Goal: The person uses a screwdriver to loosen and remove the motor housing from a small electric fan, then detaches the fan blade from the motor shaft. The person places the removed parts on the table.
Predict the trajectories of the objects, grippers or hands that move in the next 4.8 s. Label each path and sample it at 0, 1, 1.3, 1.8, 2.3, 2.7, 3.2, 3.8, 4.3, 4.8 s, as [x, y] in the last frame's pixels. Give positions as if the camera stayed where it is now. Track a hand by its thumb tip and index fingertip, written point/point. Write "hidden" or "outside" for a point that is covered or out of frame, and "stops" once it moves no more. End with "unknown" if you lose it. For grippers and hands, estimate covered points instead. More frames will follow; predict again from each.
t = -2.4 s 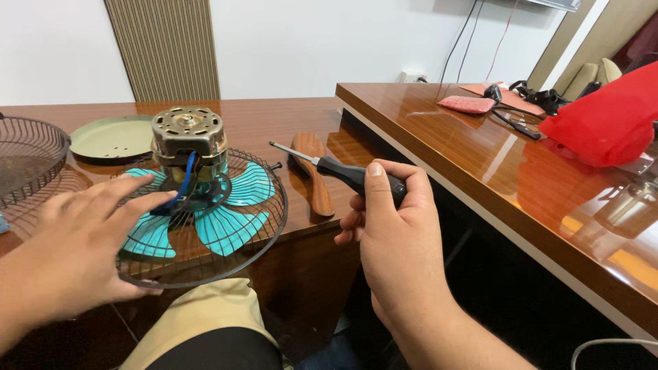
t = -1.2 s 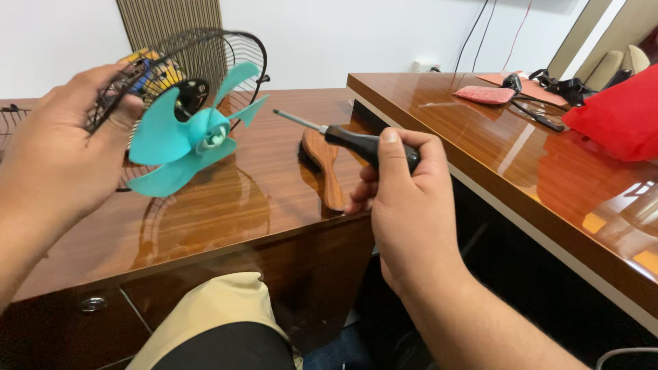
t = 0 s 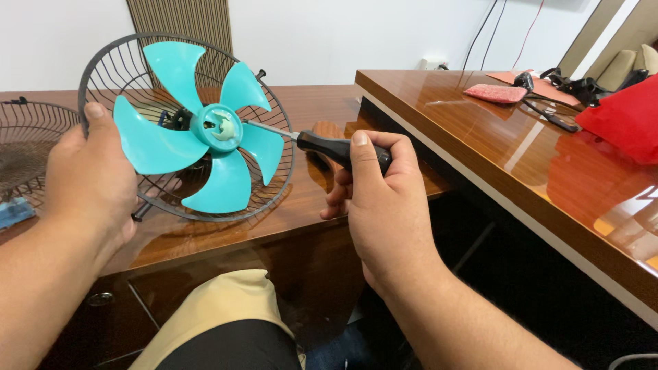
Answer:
small fan with turquoise blades, motor and rear guard: [206, 129] [206, 133] [204, 133] [203, 136] [195, 134] [175, 123] [173, 125] [181, 119] [182, 128] [191, 131]
black-handled screwdriver: [321, 145] [285, 133] [277, 124] [272, 134] [304, 119] [328, 138] [337, 153] [265, 177] hidden hidden
left hand: [90, 98]/[135, 115] [99, 112]/[121, 136] [110, 109]/[102, 118] [185, 171]/[144, 132] [193, 172]/[151, 171] [166, 129]/[139, 146] [151, 128]/[129, 152] [166, 128]/[138, 88] [186, 125]/[174, 113] [211, 130]/[177, 74]
right hand: [359, 140]/[352, 146] [305, 130]/[310, 122] [297, 134]/[301, 116] [288, 143]/[292, 126] [337, 127]/[339, 112] [351, 146]/[358, 139] [349, 161]/[358, 153] [280, 188]/[280, 182] [240, 117]/[265, 123] [250, 139]/[264, 134]

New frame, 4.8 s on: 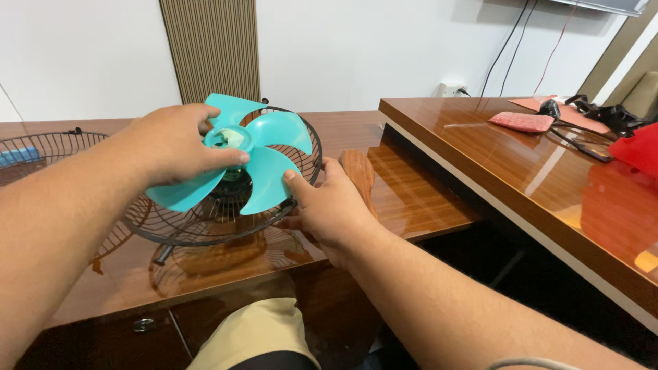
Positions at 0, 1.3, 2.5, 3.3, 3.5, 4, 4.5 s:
left hand: [245, 162]/[214, 109] [228, 154]/[228, 134] [220, 151]/[234, 137] [213, 144]/[226, 135] [214, 143]/[228, 132] [225, 149]/[227, 136] [230, 154]/[239, 143]
right hand: [284, 174]/[295, 166] [291, 177]/[301, 175] [295, 177]/[296, 174] [296, 177]/[295, 172] [296, 177]/[296, 173] [297, 177]/[296, 174] [301, 181]/[303, 176]

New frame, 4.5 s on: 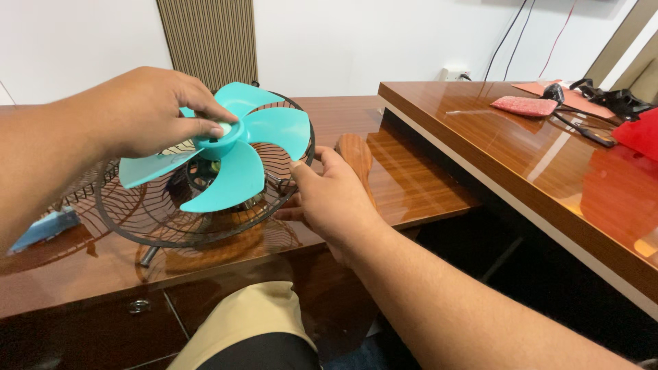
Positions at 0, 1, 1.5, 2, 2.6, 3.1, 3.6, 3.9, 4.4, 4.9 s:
small fan with turquoise blades, motor and rear guard: [215, 159] [222, 163] [225, 165] [229, 166] [229, 167] [228, 166] [229, 166] stops
left hand: [221, 137]/[230, 125] [218, 131]/[230, 125] [219, 139]/[226, 134] [234, 152]/[218, 141] [233, 137]/[224, 136] [234, 134]/[220, 141] [238, 134]/[226, 140] [229, 139]/[221, 139] [224, 145]/[233, 136] [219, 138]/[233, 131]
right hand: [294, 164]/[297, 160] [237, 150]/[250, 132] [237, 152]/[255, 167] [237, 151]/[253, 165] [242, 154]/[260, 165] [243, 154]/[261, 165] [242, 153]/[261, 163] [243, 152]/[263, 163] [247, 155]/[267, 163] [251, 155]/[269, 164]

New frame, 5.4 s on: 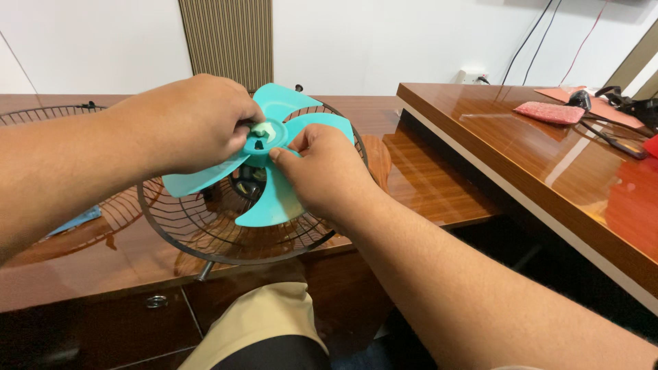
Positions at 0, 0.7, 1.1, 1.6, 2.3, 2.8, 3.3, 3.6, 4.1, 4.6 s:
left hand: [242, 136]/[251, 130] [245, 136]/[257, 126] [242, 138]/[257, 127] [240, 144]/[259, 131] [242, 146]/[265, 127] [238, 181]/[226, 91] [168, 130]/[146, 112] [184, 157]/[209, 166] [194, 182]/[137, 145] [214, 180]/[221, 158]
right hand: [274, 155]/[291, 164] [273, 158]/[294, 165] [275, 159]/[295, 165] [283, 164]/[300, 166] [282, 162]/[298, 163] [259, 140]/[235, 115] [263, 150]/[238, 135] [263, 150]/[243, 133] [259, 152]/[250, 132] [261, 150]/[256, 130]

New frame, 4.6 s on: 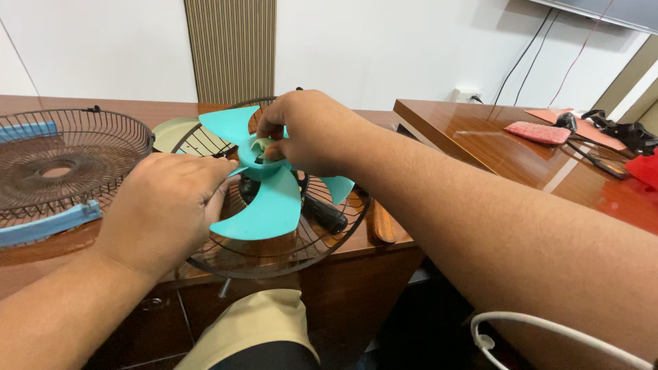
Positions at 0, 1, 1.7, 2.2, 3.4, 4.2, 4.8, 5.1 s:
left hand: [224, 188]/[232, 167] [230, 190]/[235, 172] [230, 189]/[236, 173] [229, 188]/[234, 173] [227, 190]/[231, 179] [218, 188]/[224, 188] [217, 188]/[225, 183] [215, 187]/[220, 190]
right hand: [271, 160]/[266, 141] [273, 158]/[248, 152] [275, 142]/[254, 153] [274, 133]/[252, 146] [260, 155]/[229, 116] [256, 145]/[273, 136] [257, 145]/[270, 141] [259, 149]/[273, 145]

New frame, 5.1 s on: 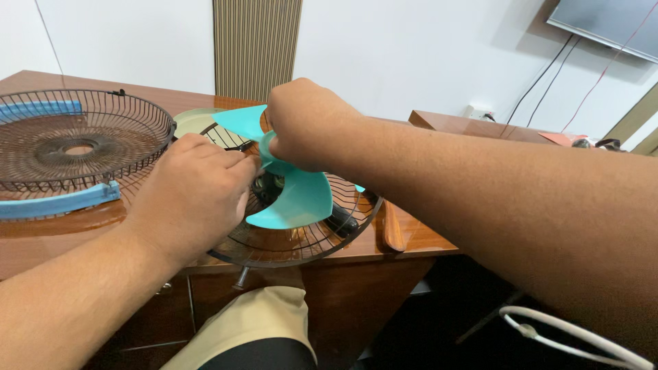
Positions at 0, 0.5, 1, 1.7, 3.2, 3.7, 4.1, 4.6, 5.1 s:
left hand: [239, 178]/[243, 181] [240, 182]/[248, 175] [241, 188]/[251, 171] [240, 186]/[252, 172] [247, 186]/[257, 171] [246, 193]/[256, 173] [257, 193]/[255, 173] [252, 143]/[283, 136] [280, 153]/[311, 136]
right hand: [283, 144]/[296, 141] [282, 143]/[289, 142] [277, 131]/[265, 128] [271, 145]/[298, 140] [273, 150]/[296, 144] [272, 152]/[289, 148] [290, 129]/[304, 120] [323, 139]/[311, 138] [314, 189]/[322, 149]

